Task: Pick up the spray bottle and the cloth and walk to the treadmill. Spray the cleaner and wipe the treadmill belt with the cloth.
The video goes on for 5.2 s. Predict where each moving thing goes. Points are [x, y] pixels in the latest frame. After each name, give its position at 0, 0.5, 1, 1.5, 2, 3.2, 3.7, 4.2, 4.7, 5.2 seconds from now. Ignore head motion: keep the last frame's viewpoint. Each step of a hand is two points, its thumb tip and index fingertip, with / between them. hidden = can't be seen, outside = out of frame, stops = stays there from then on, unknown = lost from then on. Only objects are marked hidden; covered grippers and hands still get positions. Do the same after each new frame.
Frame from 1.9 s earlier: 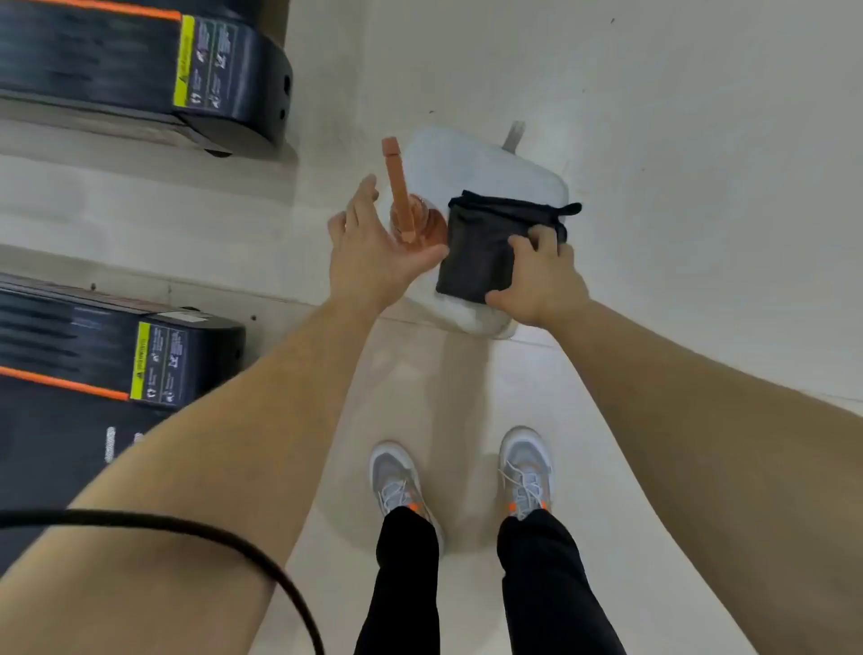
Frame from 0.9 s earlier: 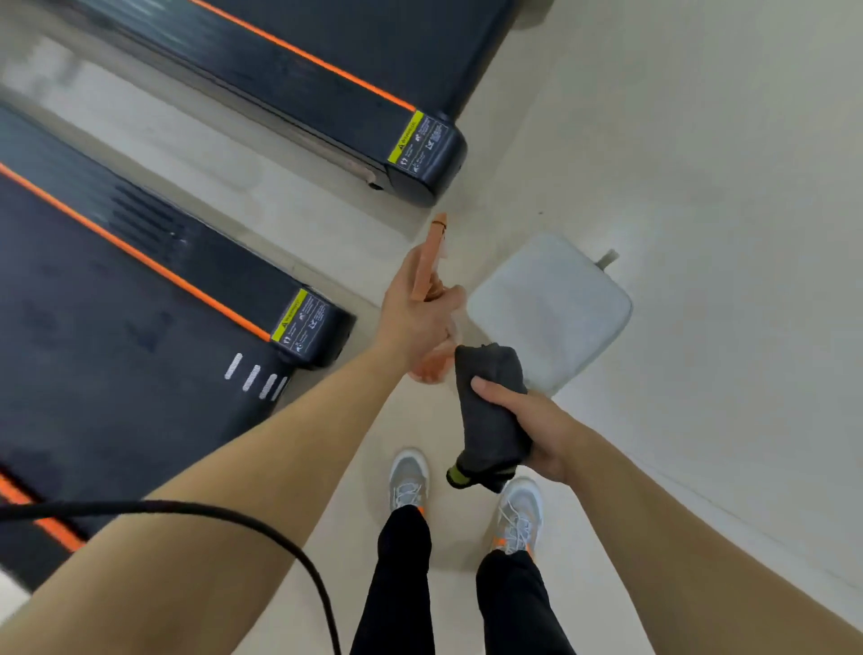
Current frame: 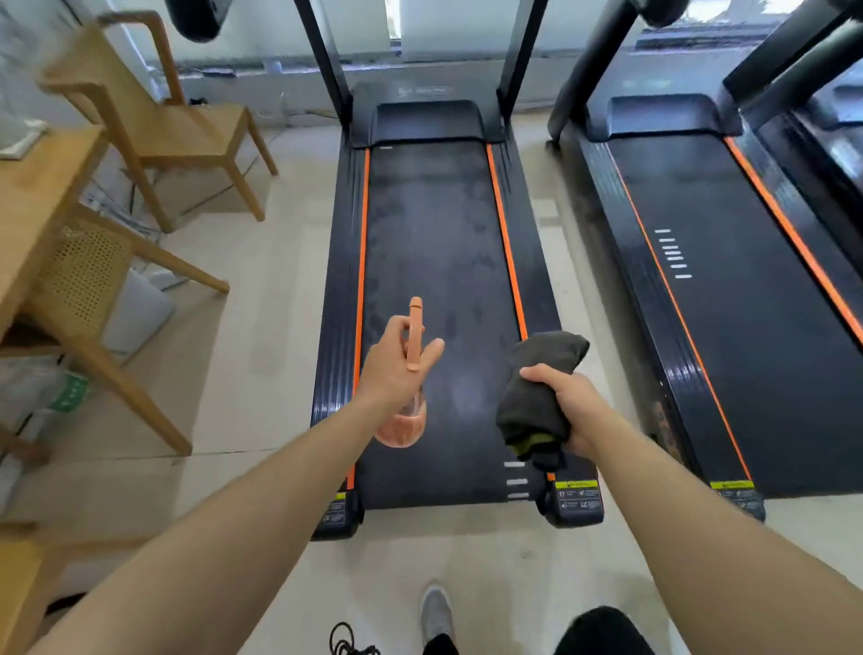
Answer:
orange translucent spray bottle: [405, 412] [394, 249] [395, 81] outside [374, 11] [392, 180] [395, 171] [395, 176] [389, 182] [371, 177]
dark gray cloth with green trim: [539, 397] [499, 204] [486, 84] outside outside [432, 157] [435, 158] [434, 158] [433, 158] [394, 157]
left hand: [440, 338]/[423, 338] [394, 205]/[393, 196] [391, 43]/[389, 45] outside outside [397, 163]/[394, 163] [398, 155]/[398, 162] [395, 156]/[395, 160] [392, 162]/[392, 167] [382, 158]/[382, 161]
right hand: [516, 374]/[519, 379] [489, 188]/[489, 194] [471, 68]/[476, 91] outside outside/[436, 10] [432, 171]/[426, 156] [430, 173]/[429, 158] [430, 172]/[429, 158] [429, 171]/[429, 159] [389, 170]/[383, 156]

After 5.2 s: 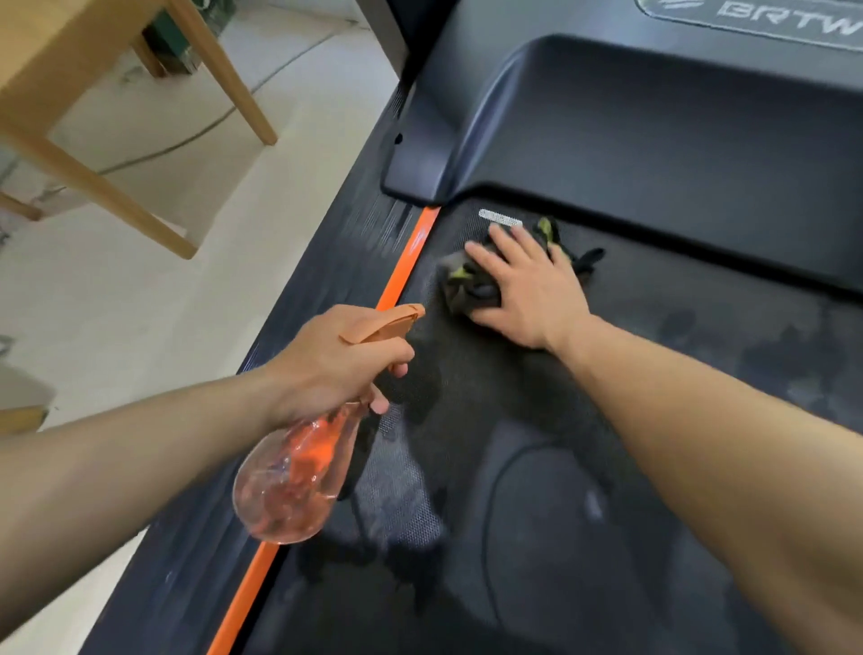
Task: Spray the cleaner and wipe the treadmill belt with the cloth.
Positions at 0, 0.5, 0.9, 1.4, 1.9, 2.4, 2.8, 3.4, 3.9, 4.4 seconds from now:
orange translucent spray bottle: [314, 447] [314, 474] [306, 464] [296, 511] [288, 517] [419, 458] [495, 428] [405, 476] [394, 464] [529, 435]
dark gray cloth with green trim: [506, 274] [482, 258] [480, 429] [484, 309] [473, 368] [655, 474] [702, 469] [628, 281] [598, 294] [727, 490]
left hand: [412, 353]/[428, 332] [381, 376]/[393, 367] [371, 363]/[380, 363] [371, 398]/[372, 404] [362, 411]/[370, 401] [521, 385]/[504, 387] [595, 347]/[576, 365] [493, 390]/[468, 384] [476, 375]/[458, 367] [651, 380]/[625, 375]
right hand: [470, 312]/[474, 244] [459, 296]/[455, 240] [496, 489]/[446, 424] [459, 350]/[457, 280] [475, 403]/[436, 352] [628, 531]/[602, 451] [673, 521]/[665, 440] [589, 318]/[605, 257] [564, 339]/[567, 278] [689, 539]/[696, 452]

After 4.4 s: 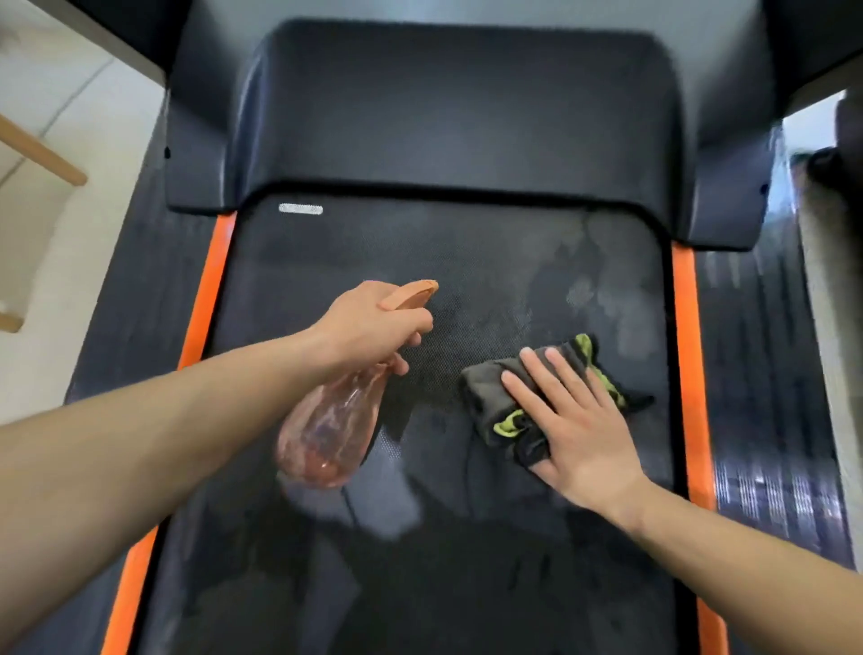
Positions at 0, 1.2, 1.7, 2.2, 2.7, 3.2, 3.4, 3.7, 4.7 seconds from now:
orange translucent spray bottle: [343, 405] [369, 373] [429, 382] [481, 389] [375, 392] [350, 381] [353, 380] [340, 397] [136, 644]
dark gray cloth with green trim: [539, 396] [513, 341] [556, 438] [576, 465] [575, 412] [511, 356] [567, 253] [512, 391] [381, 487]
left hand: [431, 323]/[424, 324] [438, 292]/[432, 304] [513, 306]/[507, 316] [585, 335]/[565, 344] [469, 324]/[453, 337] [425, 296]/[416, 309] [436, 298]/[428, 310] [447, 320]/[433, 333] [244, 507]/[223, 521]
right hand: [521, 447]/[511, 372] [506, 382]/[485, 325] [530, 487]/[533, 406] [541, 504]/[554, 429] [536, 442]/[552, 376] [492, 398]/[478, 335] [534, 290]/[546, 234] [515, 441]/[470, 380] [379, 525]/[381, 507]

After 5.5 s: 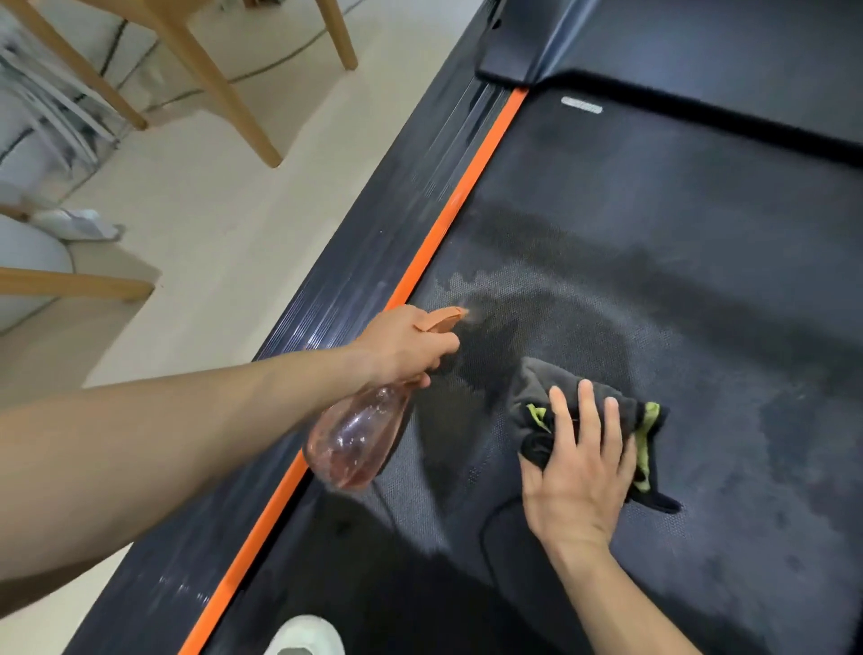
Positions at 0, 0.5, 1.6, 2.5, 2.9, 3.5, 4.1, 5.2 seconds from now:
orange translucent spray bottle: [368, 416] [323, 450] [338, 383] [419, 443] [355, 457] [392, 396] [421, 414] [600, 427]
dark gray cloth with green trim: [583, 424] [534, 438] [472, 334] [578, 524] [561, 514] [503, 441] [560, 494] [704, 590]
left hand: [447, 346]/[444, 350] [403, 368]/[393, 379] [397, 301]/[406, 299] [528, 392]/[515, 396] [459, 407]/[435, 411] [476, 335]/[458, 342] [524, 372]/[515, 376] [737, 439]/[707, 436]
right hand: [523, 451]/[559, 397] [481, 483]/[515, 412] [441, 388]/[441, 317] [512, 554]/[558, 487] [488, 533]/[540, 471] [467, 487]/[476, 406] [516, 529]/[535, 457] [612, 576]/[703, 543]

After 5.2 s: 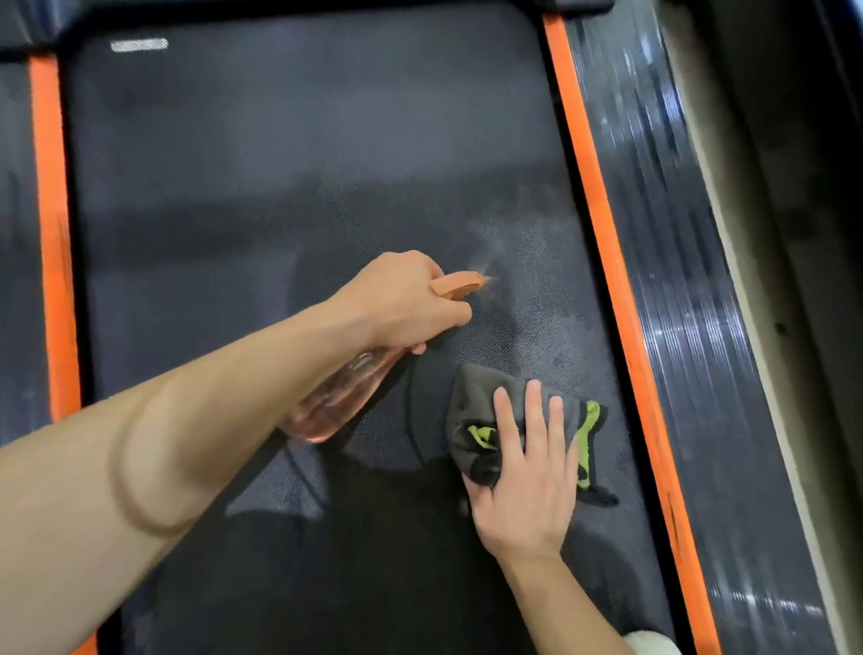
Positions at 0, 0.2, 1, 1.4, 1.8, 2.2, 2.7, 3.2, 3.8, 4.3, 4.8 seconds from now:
orange translucent spray bottle: [353, 378] [337, 386] [268, 444] [309, 436] [406, 358] [390, 392] [361, 435] [284, 567] [351, 563] [386, 557] [345, 539]
dark gray cloth with green trim: [523, 428] [517, 331] [523, 216] [551, 321] [567, 388] [548, 473] [521, 211] [503, 268] [535, 538] [539, 590] [540, 387]
left hand: [457, 307]/[438, 320] [435, 305]/[411, 314] [364, 340]/[348, 348] [409, 340]/[403, 349] [509, 295]/[491, 306] [479, 308]/[460, 314] [459, 347]/[444, 347] [382, 453]/[371, 457] [479, 477]/[444, 477] [512, 484]/[489, 493] [459, 454]/[432, 453]
right hand: [467, 471]/[502, 395] [471, 367]/[495, 299] [488, 248]/[517, 200] [519, 347]/[555, 304] [547, 426]/[574, 370] [508, 526]/[527, 444] [491, 253]/[507, 194] [461, 297]/[478, 241] [495, 594]/[513, 513] outside/[518, 561] [485, 432]/[515, 358]

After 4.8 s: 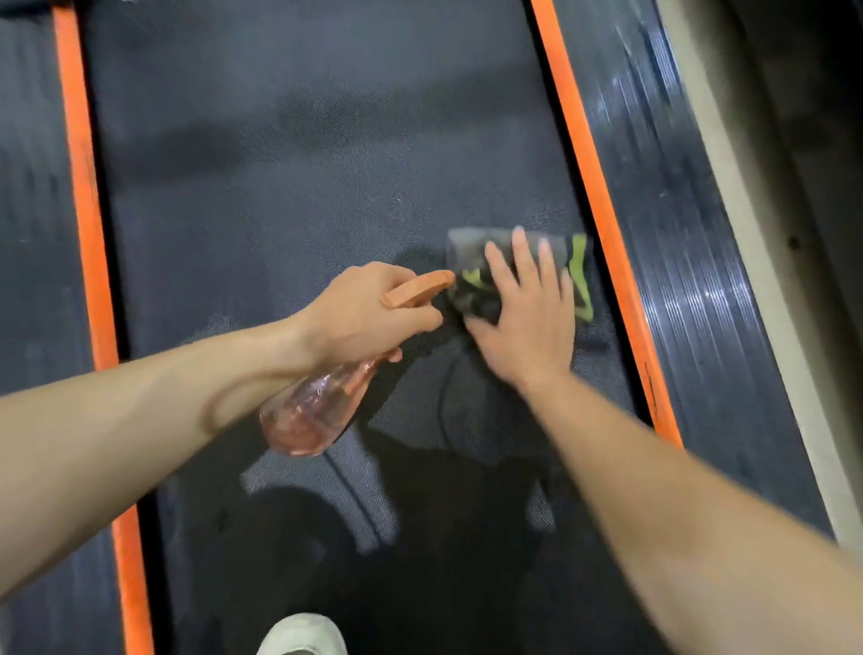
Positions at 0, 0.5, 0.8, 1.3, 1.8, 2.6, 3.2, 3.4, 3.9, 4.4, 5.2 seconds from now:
orange translucent spray bottle: [332, 388] [328, 380] [306, 386] [261, 437] [183, 480] [196, 493] [130, 626] outside outside outside [98, 630]
dark gray cloth with green trim: [518, 274] [546, 341] [519, 244] [504, 424] [426, 384] [399, 214] [375, 469] [373, 470] [349, 497] [193, 307] [294, 442]
left hand: [432, 315]/[409, 319] [418, 300]/[398, 304] [400, 308]/[383, 314] [358, 351]/[337, 359] [279, 379]/[258, 395] [272, 374]/[256, 391] [205, 479]/[195, 500] [195, 493]/[160, 530] [159, 510]/[128, 548] [111, 511]/[104, 530] [157, 486]/[162, 492]
right hand: [467, 320]/[493, 249] [508, 382]/[527, 315] [474, 282]/[499, 229] [447, 480]/[489, 404] [376, 428]/[399, 353] [365, 261]/[372, 203] [353, 540]/[340, 457] [353, 543]/[338, 459] [322, 572]/[318, 487] [187, 376]/[157, 313] [299, 516]/[258, 448]

